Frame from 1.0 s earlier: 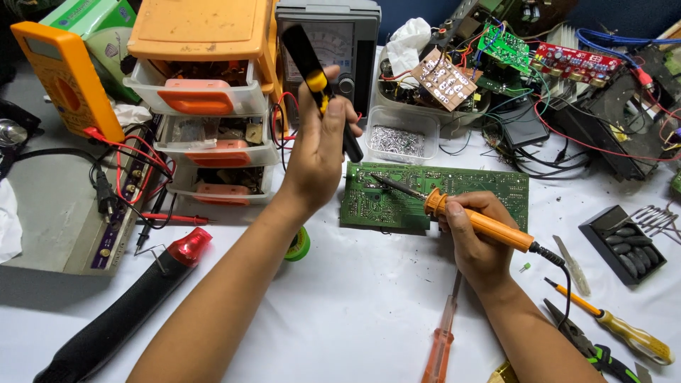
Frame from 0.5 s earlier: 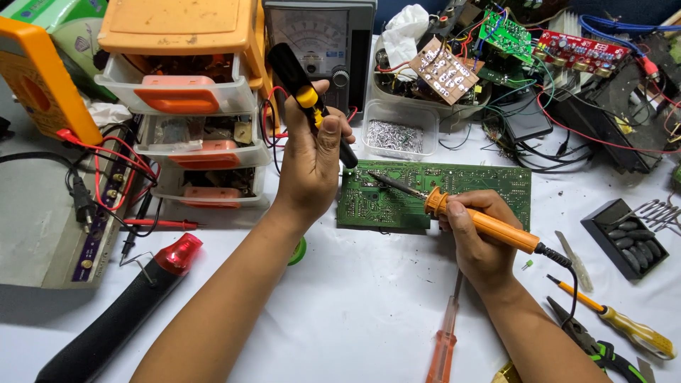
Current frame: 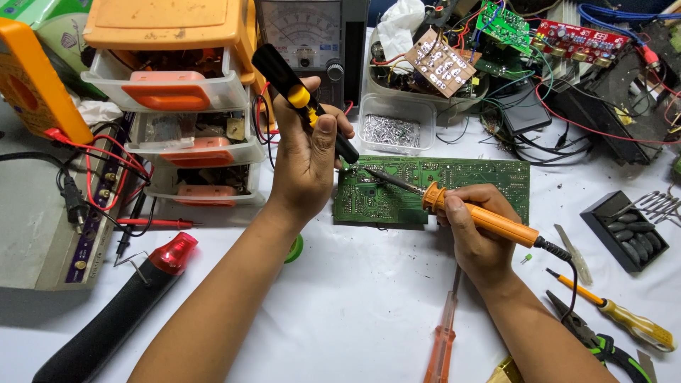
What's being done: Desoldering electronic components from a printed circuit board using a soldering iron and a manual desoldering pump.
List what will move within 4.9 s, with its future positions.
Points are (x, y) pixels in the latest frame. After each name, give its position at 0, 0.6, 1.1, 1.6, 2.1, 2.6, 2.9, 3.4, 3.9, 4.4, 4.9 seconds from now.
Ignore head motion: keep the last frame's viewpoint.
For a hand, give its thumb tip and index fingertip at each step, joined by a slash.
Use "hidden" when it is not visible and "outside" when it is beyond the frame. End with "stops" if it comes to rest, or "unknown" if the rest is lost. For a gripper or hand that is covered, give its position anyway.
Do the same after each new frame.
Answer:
black and yellow desoldering pump: (308, 106) (313, 112) (318, 116) (329, 122) (335, 130) (308, 121) (318, 83) (403, 31) (384, 29) (388, 27) (388, 39)
left hand: (321, 120)/(316, 86) (328, 124)/(327, 103) (338, 129)/(335, 105) (352, 135)/(345, 116) (354, 136)/(346, 121) (334, 131)/(318, 101) (342, 91)/(333, 65) outside/(404, 31) outside/(398, 28) (409, 12)/(408, 21) outside/(394, 35)

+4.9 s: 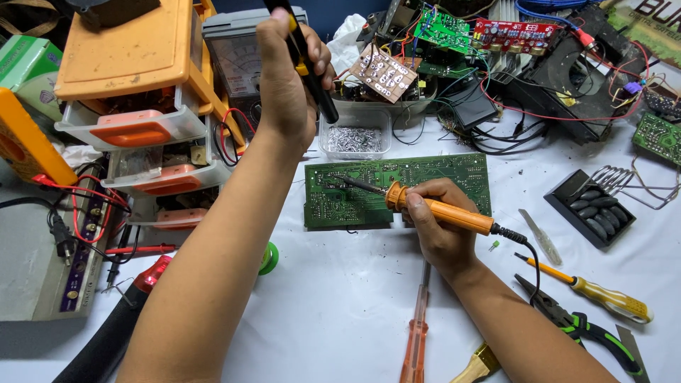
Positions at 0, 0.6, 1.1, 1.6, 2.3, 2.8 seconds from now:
black and yellow desoldering pump: (304, 62) (289, 54) (244, 138) (262, 161) stops
left hand: (274, 20)/(314, 57) (305, 49)/(305, 40) (268, 146)/(259, 127) (290, 164)/(276, 150) stops

